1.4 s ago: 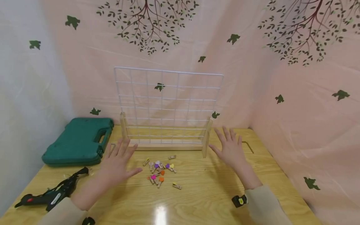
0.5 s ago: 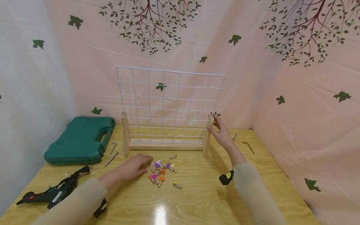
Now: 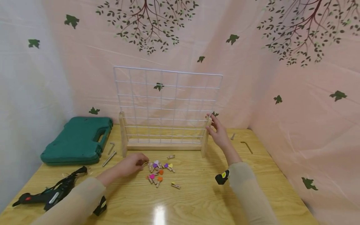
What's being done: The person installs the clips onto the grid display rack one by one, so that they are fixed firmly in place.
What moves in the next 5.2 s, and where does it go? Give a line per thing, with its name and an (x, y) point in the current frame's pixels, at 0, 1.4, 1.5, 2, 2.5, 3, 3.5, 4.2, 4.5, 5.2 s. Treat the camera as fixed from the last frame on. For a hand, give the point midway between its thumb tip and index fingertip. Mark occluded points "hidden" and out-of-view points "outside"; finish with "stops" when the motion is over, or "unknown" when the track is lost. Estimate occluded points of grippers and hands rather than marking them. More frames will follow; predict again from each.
yellow heart wooden clip: (145, 164) (115, 111) stops
white heart wooden clip: (150, 166) (150, 166) (150, 166) (150, 166) (150, 166) (149, 166) (147, 158) (128, 129) (115, 109) (114, 99)
left hand: (147, 164) (110, 108) (110, 108) (116, 108) (144, 144) (152, 167) (149, 159) (128, 125) (114, 106) (111, 96)

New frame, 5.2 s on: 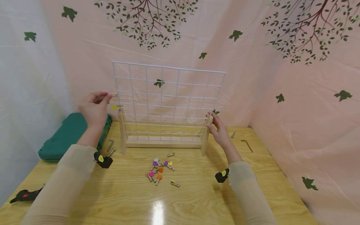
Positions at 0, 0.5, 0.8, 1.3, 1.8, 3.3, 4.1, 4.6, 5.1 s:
orange heart wooden clip: (149, 177) (149, 177) (149, 177) (149, 177) (149, 176) (106, 89) (113, 85) stops
left hand: (110, 93) (108, 95) (127, 121) (151, 169) (151, 176) (101, 87) (108, 82) (135, 116) (156, 152)

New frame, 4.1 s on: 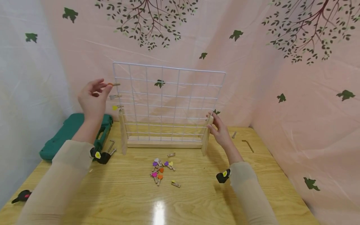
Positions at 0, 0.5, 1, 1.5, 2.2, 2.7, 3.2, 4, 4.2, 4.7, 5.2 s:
white heart wooden clip: (157, 161) (157, 161) (157, 161) (158, 162) (156, 158) (145, 132) (117, 94) (112, 72) stops
left hand: (109, 82) (135, 116) (157, 152) (160, 160) (156, 157) (146, 132) (113, 92) (106, 66) (107, 67) (135, 105) (156, 157)

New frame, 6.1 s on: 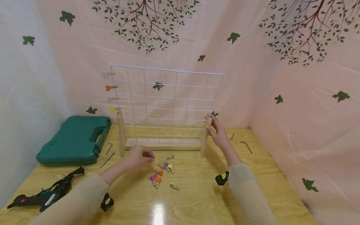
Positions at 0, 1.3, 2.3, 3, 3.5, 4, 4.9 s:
purple heart wooden clip: (152, 161) (120, 59) stops
magenta heart wooden clip: (153, 179) (153, 179) (153, 179) (153, 179) (154, 180) (156, 175) (146, 119)
left hand: (155, 159) (119, 52) (142, 86) (155, 167) (156, 180) (156, 175) (146, 119)

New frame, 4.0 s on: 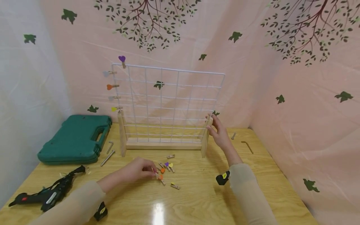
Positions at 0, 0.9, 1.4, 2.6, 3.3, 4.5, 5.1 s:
magenta heart wooden clip: (156, 174) (147, 119) (134, 65) (138, 62) stops
pale pink heart wooden clip: (153, 175) (153, 175) (153, 175) (153, 175) (153, 175) (154, 164) (150, 111)
left hand: (157, 174) (147, 118) (134, 60) (141, 57) (162, 152) (157, 165) (151, 109)

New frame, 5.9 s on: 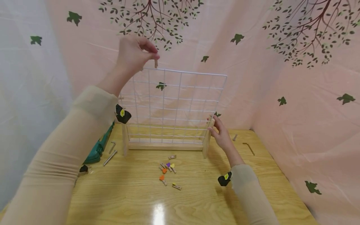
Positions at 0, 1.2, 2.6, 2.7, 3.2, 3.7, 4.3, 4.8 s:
orange heart wooden clip: (163, 180) (163, 180) (168, 157) (166, 143) (167, 104) (170, 67) (174, 68) (175, 67)
left hand: (159, 53) (175, 124) (169, 157) (170, 146) (168, 102) (174, 58) (179, 62) (159, 52)

